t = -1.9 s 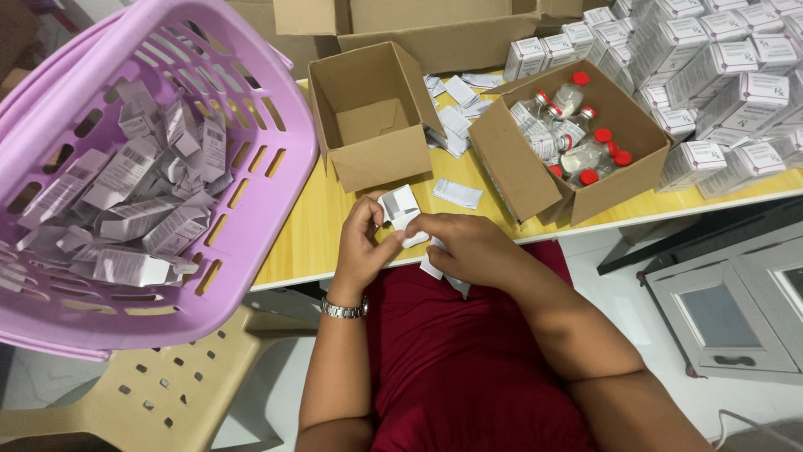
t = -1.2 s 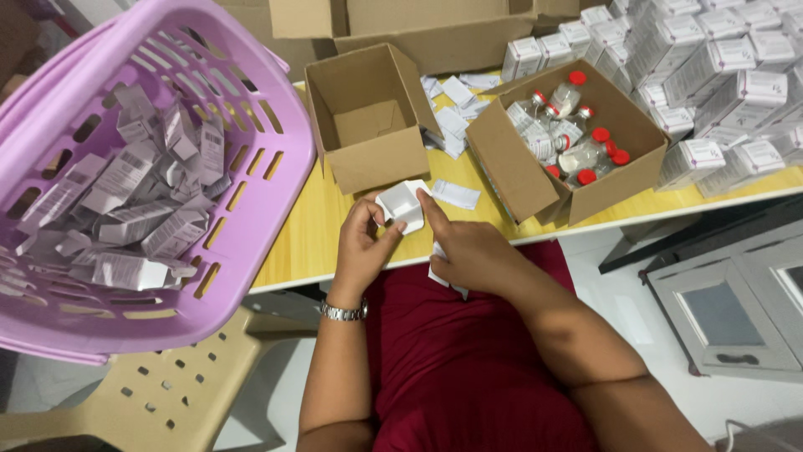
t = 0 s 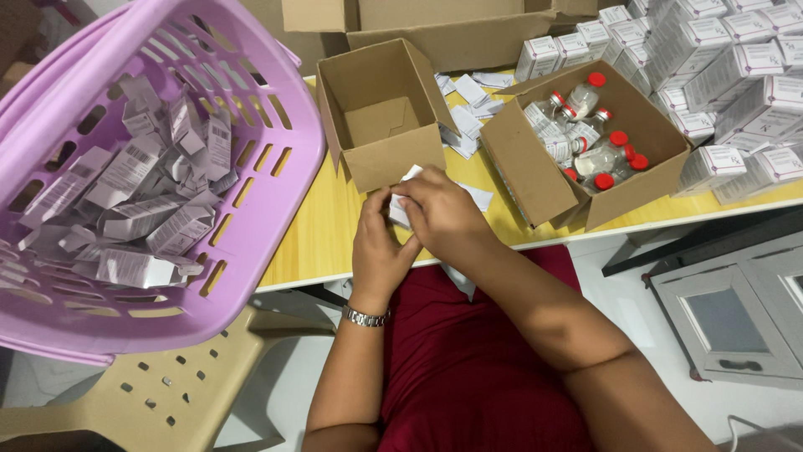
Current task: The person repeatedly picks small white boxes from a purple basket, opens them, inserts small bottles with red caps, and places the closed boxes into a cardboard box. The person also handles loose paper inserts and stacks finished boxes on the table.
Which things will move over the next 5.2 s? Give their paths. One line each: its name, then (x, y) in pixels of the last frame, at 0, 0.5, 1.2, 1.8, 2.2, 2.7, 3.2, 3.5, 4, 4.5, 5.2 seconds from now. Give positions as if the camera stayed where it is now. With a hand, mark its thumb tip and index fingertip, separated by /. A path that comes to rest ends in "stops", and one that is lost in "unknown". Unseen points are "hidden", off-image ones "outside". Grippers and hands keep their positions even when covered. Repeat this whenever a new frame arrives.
small white medicine carton: (401, 207) (406, 200) (406, 205) (408, 214) (403, 212) (412, 211) (416, 215) (414, 215) (415, 211) (422, 219) (421, 212)
glass vial with red cap: hidden hidden (544, 104) (411, 190) (404, 201) hidden hidden hidden hidden hidden hidden
left hand: (423, 226)/(385, 188) (420, 225)/(393, 193) (419, 225)/(384, 201) (422, 226)/(389, 200) (417, 225)/(392, 189) (409, 226)/(403, 198) (414, 225)/(408, 197) (398, 224)/(406, 199) (414, 230)/(384, 202) (420, 238)/(403, 205) (421, 233)/(390, 197)
right hand: (400, 199)/(394, 188) (398, 202)/(400, 201) (532, 111)/(551, 98) (416, 188)/(411, 167) (406, 207)/(408, 198) (423, 201)/(421, 188) (443, 211)/(421, 195) (429, 236)/(426, 224) (427, 200)/(419, 189) (429, 207)/(426, 203) (417, 231)/(416, 203)

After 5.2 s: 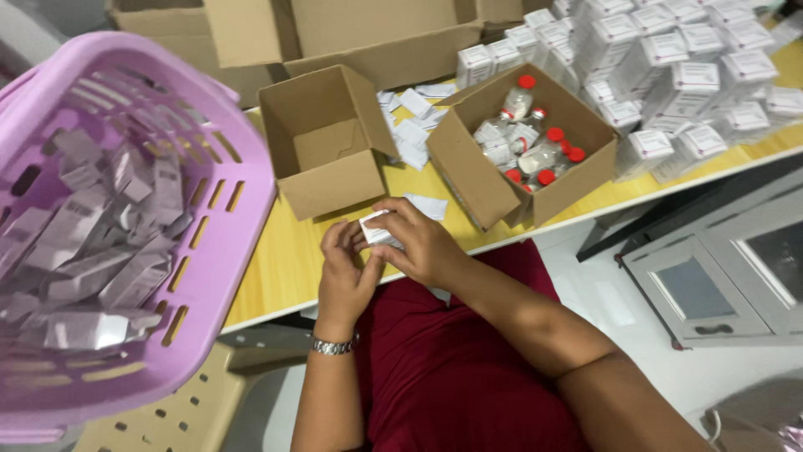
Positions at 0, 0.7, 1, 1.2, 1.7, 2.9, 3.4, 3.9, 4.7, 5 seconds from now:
small white medicine carton: (379, 230) (579, 10) (541, 42) (534, 40) (524, 33) hidden hidden hidden hidden hidden
small white medicine carton: hidden hidden hidden hidden hidden hidden hidden (298, 218) (340, 236) (354, 239)
left hand: (383, 250)/(347, 219) (385, 258)/(375, 241) (384, 258)/(373, 241) (386, 256)/(376, 239) (385, 254)/(375, 239) (263, 240)/(228, 235) (147, 182)/(108, 176) (298, 237)/(280, 182) (334, 243)/(309, 215) (343, 243)/(323, 215)
right hand: (377, 249)/(373, 222) (561, 51)/outside (555, 51)/(538, 22) (548, 52)/(530, 27) (541, 46)/(511, 26) (370, 243)/(357, 233) (369, 265)/(353, 232) (346, 274)/(344, 223) (380, 259)/(368, 229) (384, 251)/(377, 235)

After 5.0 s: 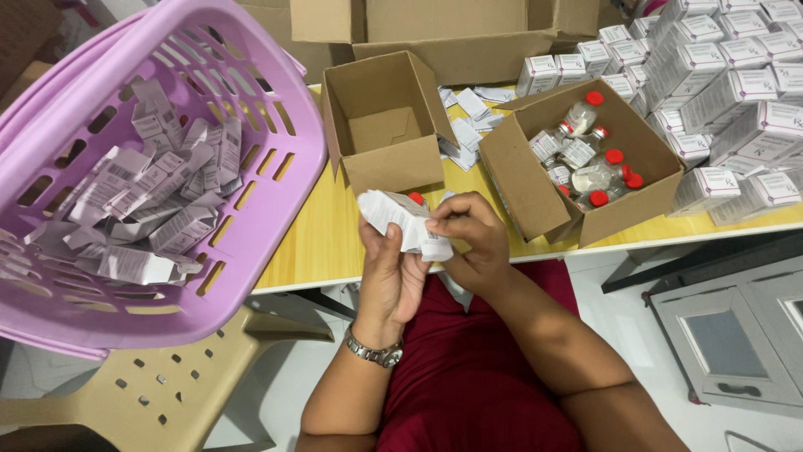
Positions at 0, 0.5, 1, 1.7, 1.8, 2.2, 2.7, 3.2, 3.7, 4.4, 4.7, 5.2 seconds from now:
small white medicine carton: (403, 223) (399, 222) (348, 226) (380, 224) (382, 228) (381, 227) (387, 238) (398, 238) (387, 223) (388, 223) (387, 227) (389, 231)
glass vial with red cap: (415, 203) (415, 203) (415, 203) (415, 203) (415, 203) (415, 203) (415, 203) (415, 203) (420, 206) (426, 209) (427, 215) (416, 236)
folded paper insert: (469, 207) (469, 207) (469, 207) (455, 212) (456, 212) (460, 223) (411, 225) (400, 231) (389, 221) hidden hidden hidden
left hand: (392, 226)/(373, 196) (395, 226)/(379, 203) (387, 246)/(295, 211) (400, 238)/(360, 230) (403, 239)/(370, 236) (392, 237)/(373, 230) (387, 257)/(358, 205) (408, 264)/(356, 199) (407, 248)/(363, 201) (401, 248)/(382, 228) (395, 235)/(369, 216) (411, 250)/(384, 233)
right hand: (430, 241)/(429, 223) (422, 250)/(422, 233) (398, 287)/(399, 258) (469, 235)/(457, 212) (468, 234)/(457, 210) (458, 275)/(459, 230) (450, 236)/(426, 226) (426, 242)/(405, 228) (393, 219)/(385, 197) (418, 216)/(426, 193) (419, 221)/(430, 203) (416, 231)/(421, 210)

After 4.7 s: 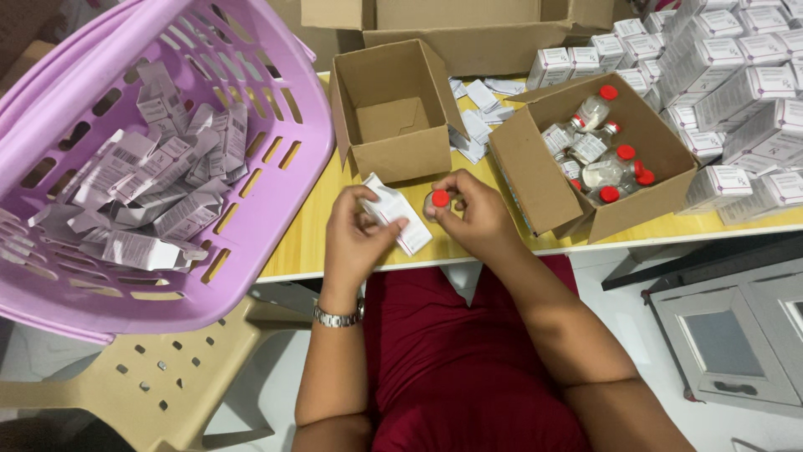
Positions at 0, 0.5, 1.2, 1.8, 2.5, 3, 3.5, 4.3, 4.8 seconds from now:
small white medicine carton: (397, 215) (398, 219) (394, 214) (402, 226) (407, 225) (402, 221) (406, 212) (409, 216) (413, 215)
glass vial with red cap: (438, 203) (427, 223) (411, 218) (423, 200) (427, 195) (410, 225) hidden hidden hidden
left hand: (404, 223)/(379, 203) (420, 238)/(393, 220) (422, 243)/(390, 219) (420, 243)/(391, 230) (427, 245)/(402, 229) (427, 247)/(395, 213) (416, 241)/(398, 218) (419, 235)/(394, 200) (423, 236)/(406, 208)
right hand: (429, 209)/(441, 192) (427, 219)/(433, 198) (412, 224)/(404, 196) (438, 203)/(438, 180) (436, 199)/(439, 177) (414, 235)/(409, 209) (431, 219)/(431, 197) (420, 222)/(411, 211) (424, 224)/(415, 220)

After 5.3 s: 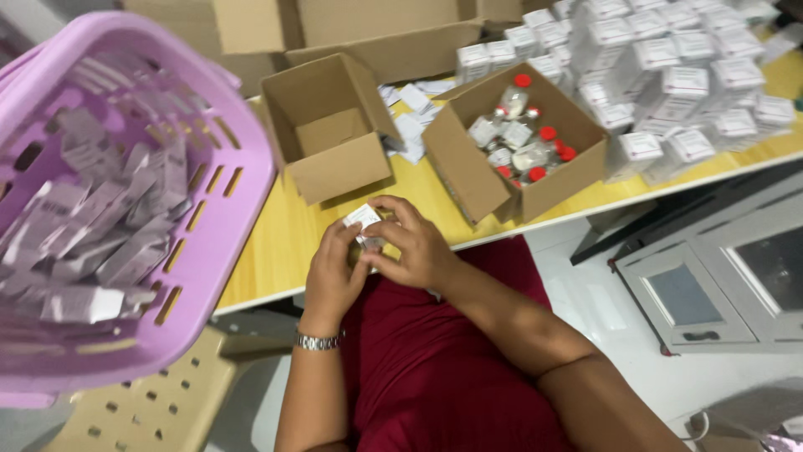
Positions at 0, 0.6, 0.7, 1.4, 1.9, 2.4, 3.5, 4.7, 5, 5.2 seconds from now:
small white medicine carton: (365, 226) (622, 148) (661, 136) (537, 104) (546, 110) stops
cardboard box of vials: (519, 144) (522, 140) (526, 142) (478, 182) (485, 163) (472, 163) (485, 164) (489, 159) (492, 158) (486, 158)
small empty cardboard box: (327, 127) (327, 127) (327, 127) (327, 127) (327, 127) (323, 155) (384, 1) stops
pile of folded paper inserts: (412, 117) (412, 117) (412, 117) (412, 117) (412, 117) (412, 117) (412, 117) (408, 107) (391, 135) (358, 161)
left hand: (370, 254)/(355, 226) (527, 231)/(526, 171) (521, 219)/(518, 174) (454, 247)/(445, 217) (423, 204)/(409, 163) (335, 208)/(320, 179) (371, 40)/(379, 27) (449, 124)/(448, 90) (420, 141)/(427, 112) (392, 159)/(394, 133)
right hand: (368, 257)/(371, 231) (624, 158)/(686, 152) (659, 146)/(720, 141) (524, 124)/(543, 101) (546, 95)/(553, 82) (460, 153)/(458, 125) (455, 247)/(446, 189) (465, 245)/(448, 197) (468, 237)/(452, 196) (469, 235)/(453, 212)

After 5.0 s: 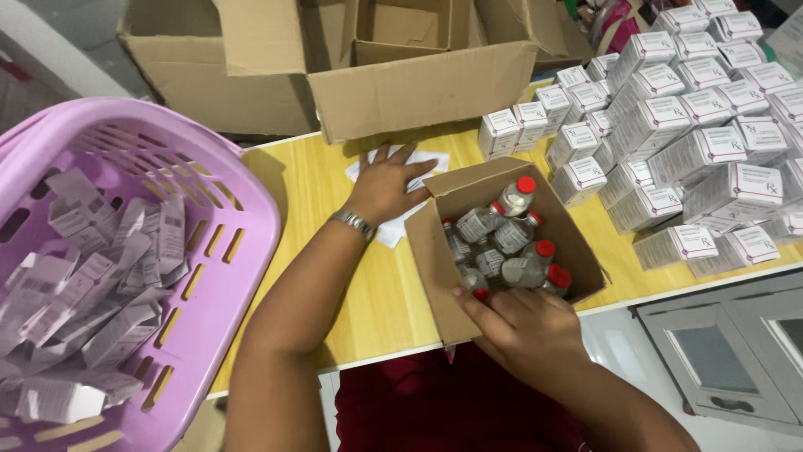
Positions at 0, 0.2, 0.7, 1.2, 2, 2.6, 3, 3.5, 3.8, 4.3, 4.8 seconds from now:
small white medicine carton: hidden hidden hidden hidden hidden hidden (211, 235) (294, 209) (308, 221) (321, 228) (316, 254)
cardboard box of vials: (506, 249) (498, 249) (536, 298) (486, 272) (430, 174) (419, 178) stops
pile of folded paper inserts: (395, 188) (357, 219) (335, 225) (328, 234) (287, 292) (224, 351) stops
left hand: (427, 196)/(435, 164) (394, 219)/(398, 189) (446, 218)/(464, 178) (393, 232)/(391, 189) (342, 248)/(340, 227) (111, 258)/(104, 247) (241, 233)/(161, 218) (294, 223)/(258, 194) (313, 239)/(290, 207) (323, 256)/(313, 236) (324, 265)/(280, 242)
right hand: (474, 332)/(458, 292) (475, 331)/(459, 310) (539, 366)/(556, 380) (482, 337)/(484, 344) (398, 233)/(388, 205) (323, 273)/(309, 256) (308, 252)/(301, 214) (315, 242)/(306, 211) (315, 239)/(311, 190) (336, 226)/(339, 213) (331, 248)/(329, 237)

